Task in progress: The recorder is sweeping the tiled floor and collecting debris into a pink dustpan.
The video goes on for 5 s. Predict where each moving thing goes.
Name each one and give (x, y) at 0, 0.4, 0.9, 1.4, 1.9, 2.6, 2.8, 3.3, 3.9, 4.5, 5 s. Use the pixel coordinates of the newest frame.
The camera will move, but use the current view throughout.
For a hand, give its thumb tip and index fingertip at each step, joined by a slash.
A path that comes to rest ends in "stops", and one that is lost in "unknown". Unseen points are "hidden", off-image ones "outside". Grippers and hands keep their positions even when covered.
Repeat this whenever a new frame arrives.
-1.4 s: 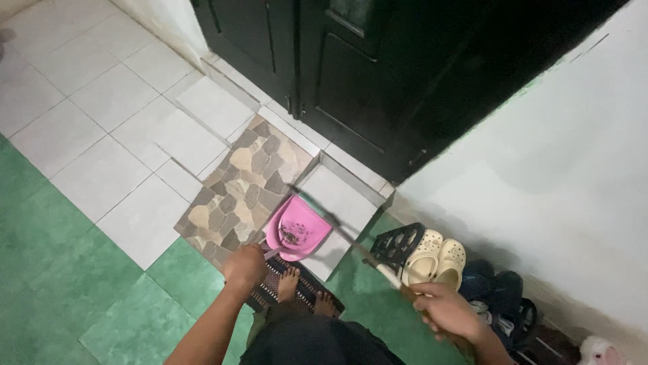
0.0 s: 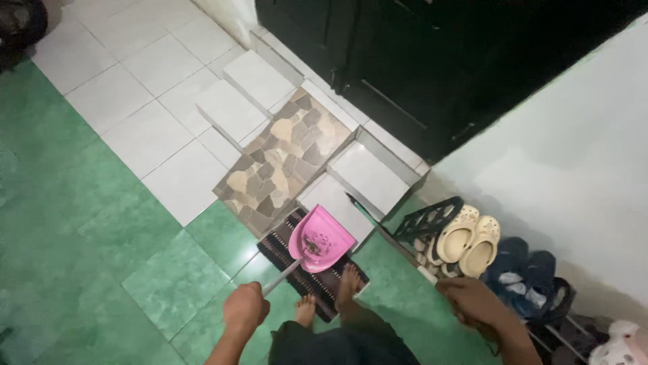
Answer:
pink dustpan with long white handle: (319, 240) (294, 255) (303, 252) (292, 246) (286, 239) (290, 243) (282, 248) (233, 251) (188, 294) (183, 331) (164, 363)
broom with green head and black bristles: (385, 233) (375, 237) (352, 252) (354, 230) (322, 247) (335, 249) (317, 259) (324, 175) (279, 180) (239, 237) (203, 260)
left hand: (258, 302)/(255, 297) (252, 304)/(251, 301) (263, 298)/(263, 294) (250, 293)/(249, 288) (248, 278)/(245, 272) (229, 292)/(226, 287) (216, 310)/(213, 303) (187, 364)/(177, 362) outside outside outside
right hand: (445, 289)/(437, 291) (404, 284)/(406, 294) (380, 318)/(384, 321) (384, 276)/(384, 278) (360, 308)/(357, 302) (356, 307)/(355, 304) (367, 322)/(362, 306) (377, 237)/(374, 235) (302, 242)/(309, 243) (281, 223)/(284, 221) (209, 248)/(213, 245)

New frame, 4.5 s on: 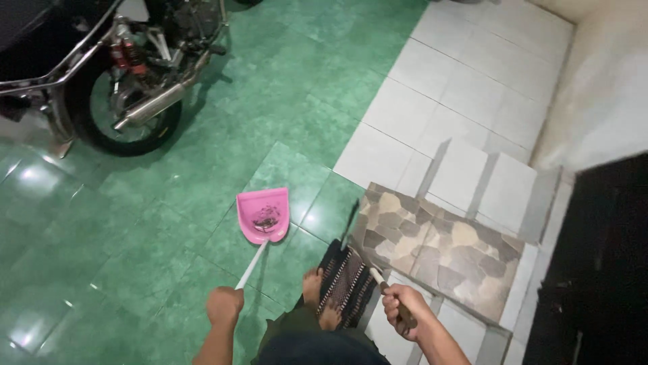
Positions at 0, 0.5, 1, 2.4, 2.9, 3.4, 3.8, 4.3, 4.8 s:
pink dustpan with long white handle: (263, 216) (238, 213) (216, 212) (180, 220) (135, 250) (127, 263) (123, 257) (148, 275) (186, 308)
broom with green head and black bristles: (358, 248) (325, 214) (354, 168) (285, 148) (164, 181) (259, 103) (159, 161) (177, 180) (217, 192)
left hand: (239, 291)/(233, 299) (228, 295)/(224, 298) (226, 296)/(217, 301) (234, 272)/(231, 283) (209, 284)/(209, 295) (206, 274)/(210, 283) (219, 242)/(227, 255) (239, 225)/(249, 238) (266, 237)/(277, 250)
right hand: (385, 288)/(390, 293) (336, 215)/(340, 219) (380, 187)/(383, 188) (287, 179)/(287, 177) (220, 161)/(224, 155) (264, 109)/(266, 110) (185, 171)/(186, 164) (197, 104)/(208, 102) (184, 152)/(181, 144)

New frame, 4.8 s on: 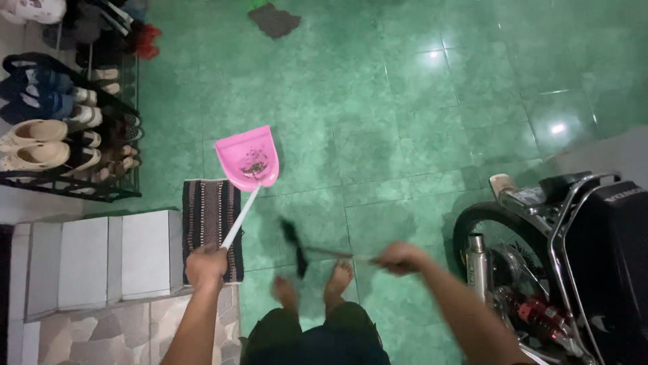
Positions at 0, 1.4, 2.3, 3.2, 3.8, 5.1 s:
pink dustpan with long white handle: (248, 159) (231, 99) (273, 28) outside outside outside
broom with green head and black bristles: (316, 251) (388, 135) (368, 110) (263, 76) (337, 43) outside
left hand: (225, 251)/(212, 247) (200, 179)/(191, 178) (235, 103)/(227, 103) (230, 34)/(223, 33) (196, 31)/(186, 34) outside
right hand: (374, 262)/(382, 268) (407, 167)/(411, 177) (405, 139)/(417, 143) (296, 96)/(303, 100) (352, 74)/(353, 76) (327, 24)/(329, 34)

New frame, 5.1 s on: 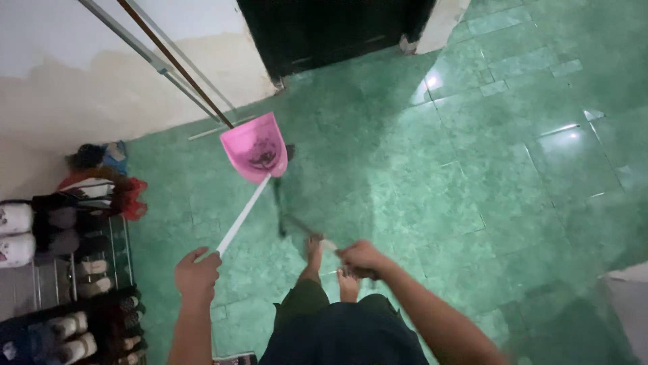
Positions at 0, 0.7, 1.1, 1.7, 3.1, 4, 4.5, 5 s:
pink dustpan with long white handle: (255, 149) (267, 106) (293, 88) (358, 67) (464, 13) outside (611, 42) outside
broom with green head and black bristles: (298, 223) (366, 165) (343, 161) (468, 141) (444, 91) (522, 128) (542, 157) (514, 202)
left hand: (218, 257)/(207, 249) (213, 181)/(207, 176) (234, 157)/(227, 150) (286, 111)/(283, 113) (373, 23)/(369, 17) outside (508, 17)/(510, 10) (571, 23)/(571, 21)
right hand: (340, 257)/(343, 260) (398, 195)/(402, 203) (373, 212)/(370, 216) (490, 177)/(493, 185) (457, 139)/(452, 140) (514, 174)/(510, 172) (528, 192)/(524, 197) (428, 210)/(436, 220)

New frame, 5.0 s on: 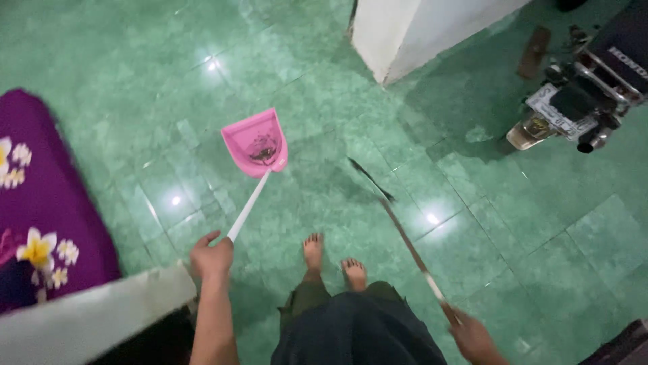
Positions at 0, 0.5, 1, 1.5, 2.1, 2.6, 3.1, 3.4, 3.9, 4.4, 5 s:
pink dustpan with long white handle: (255, 144) (247, 123) (223, 124) (259, 120) (299, 90) (302, 71) (254, 38) (251, 38) (281, 43) (287, 67) (247, 122)
broom with green head and black bristles: (392, 216) (373, 233) (337, 143) (457, 184) (395, 115) (465, 132) (351, 70) (431, 67) (373, 69) (395, 32) (332, 44)
left hand: (228, 242)/(219, 235) (204, 203)/(196, 196) (198, 202)/(190, 197) (225, 200)/(215, 196) (277, 176)/(264, 173) (276, 143)/(265, 141) (251, 117)/(240, 117) (252, 115)/(242, 117) (296, 112)/(282, 117) (315, 131)/(301, 138) (303, 183)/(291, 193)
right hand: (448, 321)/(447, 302) (348, 247)/(349, 250) (382, 205)/(384, 209) (441, 206)/(446, 206) (424, 154)/(429, 162) (452, 170)/(458, 170) (386, 106)/(393, 107) (465, 90)/(473, 88) (383, 99)/(387, 105) (410, 41)/(417, 37) (386, 61)/(396, 63)

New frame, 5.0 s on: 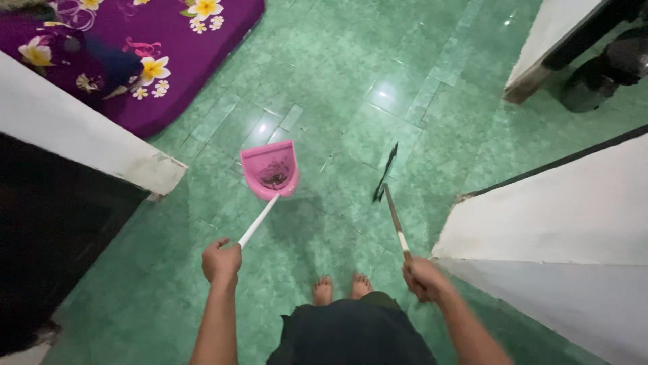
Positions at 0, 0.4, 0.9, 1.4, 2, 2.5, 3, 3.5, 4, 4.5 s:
pink dustpan with long white handle: (270, 170) (233, 180) (259, 172) (293, 137) (295, 112) (270, 78) (262, 51) (273, 45) (316, 4) outside
broom with green head and black bristles: (390, 201) (301, 266) (386, 184) (363, 193) (401, 132) (316, 166) (361, 110) (312, 146) (398, 60) (369, 86)
left hand: (237, 248)/(227, 242) (215, 259)/(204, 254) (234, 252)/(221, 247) (272, 225)/(255, 219) (275, 192)/(260, 188) (243, 147)/(231, 144) (233, 124)/(223, 121) (246, 103)/(237, 101) (278, 59)/(267, 56) (305, 22)/(297, 19)
right hand: (407, 261)/(409, 272) (364, 291)/(366, 294) (437, 197)/(446, 196) (422, 210)/(421, 214) (436, 150)/(437, 152) (356, 180)/(360, 186) (390, 127)/(391, 130) (345, 159)/(350, 166) (421, 89)/(425, 89) (407, 105)/(411, 105)

